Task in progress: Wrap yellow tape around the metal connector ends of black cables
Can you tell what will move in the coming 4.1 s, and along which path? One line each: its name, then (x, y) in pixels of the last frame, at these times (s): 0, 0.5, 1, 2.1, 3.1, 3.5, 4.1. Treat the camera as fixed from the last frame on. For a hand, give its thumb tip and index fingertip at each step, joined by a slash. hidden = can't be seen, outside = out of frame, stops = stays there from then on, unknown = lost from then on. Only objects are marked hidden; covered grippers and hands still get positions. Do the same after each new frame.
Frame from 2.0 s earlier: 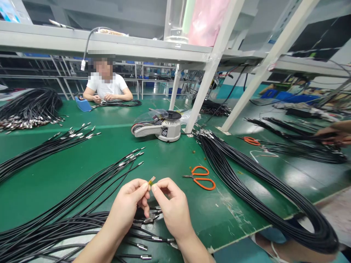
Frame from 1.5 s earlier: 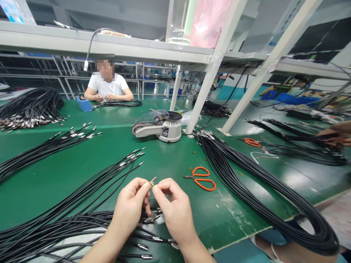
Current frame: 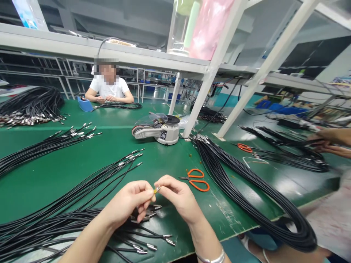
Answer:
black cable with metal connector: (156, 189) (159, 193) (157, 202) (165, 210) hidden hidden hidden
black cable with metal connector: hidden hidden hidden hidden (133, 166) (145, 170) (155, 166)
piece of yellow tape: (155, 191) (158, 196) (161, 200) hidden hidden hidden hidden
left hand: (156, 191)/(152, 202) (159, 194)/(162, 202) (146, 205)/(148, 201) (162, 210)/(163, 214) (134, 172)/(131, 173) (135, 181)/(143, 171) (157, 166)/(161, 168)
right hand: (159, 188)/(156, 187) (162, 191)/(162, 197) (165, 196)/(165, 202) (168, 208)/(168, 215) (147, 169)/(136, 167) (152, 160)/(149, 163) (157, 161)/(156, 165)

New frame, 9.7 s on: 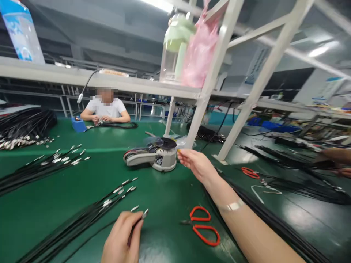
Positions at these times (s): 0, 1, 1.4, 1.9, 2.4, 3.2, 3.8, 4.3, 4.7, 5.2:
piece of yellow tape: (178, 150) (143, 223) (144, 224) (144, 222) (156, 224) (145, 228) (142, 227) (143, 226) (140, 220) (139, 217)
left hand: (144, 224)/(146, 218) (133, 227)/(143, 225) (133, 226)/(143, 221) (135, 225)/(143, 214) (139, 224)/(143, 217) (133, 231)/(142, 227) (131, 231)/(142, 223) (132, 231)/(142, 219) (132, 228)/(140, 214) (134, 227)/(141, 214)
right hand: (179, 154)/(176, 155) (141, 253)/(143, 224) (141, 253)/(143, 224) (141, 250)/(142, 222) (160, 229)/(153, 223) (146, 253)/(143, 226) (142, 253)/(141, 225) (144, 250)/(142, 224) (149, 245)/(145, 222) (140, 219)/(141, 227)

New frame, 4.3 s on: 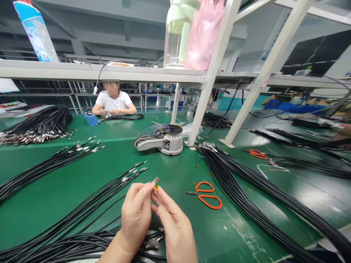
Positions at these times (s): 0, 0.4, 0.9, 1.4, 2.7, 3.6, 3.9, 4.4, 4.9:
black cable with metal connector: (155, 181) (154, 180) (155, 180) (156, 183) (156, 198) (173, 216) (166, 221) (170, 231) (171, 233)
piece of yellow tape: (157, 188) (155, 185) (153, 183) (155, 185) (156, 199) (168, 214) (172, 219) (174, 230) (175, 232)
left hand: (149, 192)/(156, 184) (149, 191)/(154, 180) (150, 189)/(154, 181) (152, 187)/(154, 191) (157, 198)/(152, 210) (174, 214)/(174, 226) (156, 213)/(160, 211) (169, 233)/(164, 242) (170, 231)/(168, 242)
right hand: (159, 201)/(156, 187) (163, 199)/(159, 187) (154, 183)/(156, 190) (158, 186)/(158, 191) (157, 196)/(158, 196) (176, 214)/(175, 219) (177, 216)/(178, 223) (179, 226)/(179, 232) (179, 229)/(181, 237)

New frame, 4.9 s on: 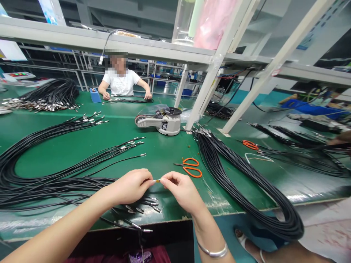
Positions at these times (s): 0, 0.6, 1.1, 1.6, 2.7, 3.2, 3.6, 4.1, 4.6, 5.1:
piece of yellow tape: hidden hidden hidden hidden hidden hidden (182, 104) (143, 155) stops
left hand: (155, 180)/(152, 187) (159, 181)/(156, 187) (159, 181)/(159, 188) (144, 155)/(145, 157) unknown
right hand: (161, 179)/(162, 185) (163, 180)/(163, 183) (161, 181)/(163, 185) (167, 169)/(163, 170) (180, 121)/(179, 124) (185, 105)/(185, 107) (187, 104)/(183, 107) (142, 171)/(145, 160) (138, 172)/(142, 160) (136, 171)/(141, 159)

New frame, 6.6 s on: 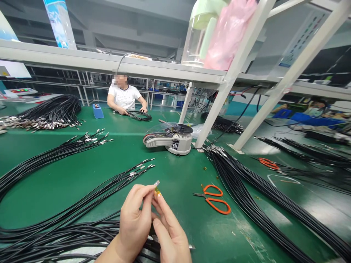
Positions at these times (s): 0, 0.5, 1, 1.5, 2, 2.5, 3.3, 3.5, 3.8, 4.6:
black cable with metal connector: (156, 184) (159, 186) (158, 185) (158, 187) (158, 187) (158, 187) (159, 209) (160, 211) (171, 208) (169, 226)
piece of yellow tape: (157, 191) (157, 188) (157, 188) (157, 190) (156, 190) (157, 190) (158, 210) (160, 213) (169, 210) (176, 225)
left hand: (151, 194)/(157, 188) (153, 195)/(158, 195) (154, 191)/(156, 189) (157, 191)/(156, 194) (157, 190)/(155, 199) (158, 190)/(158, 200) (160, 209)/(151, 221) (163, 213)/(154, 224) (171, 212)/(167, 218) (156, 228)/(158, 224)
right hand: (157, 215)/(157, 196) (156, 189)/(156, 192) (158, 190)/(157, 192) (159, 191)/(158, 194) (160, 191)/(158, 195) (159, 190)/(158, 196) (159, 208)/(162, 206) (163, 209)/(163, 212) (174, 204)/(177, 214) (179, 222)/(181, 229)

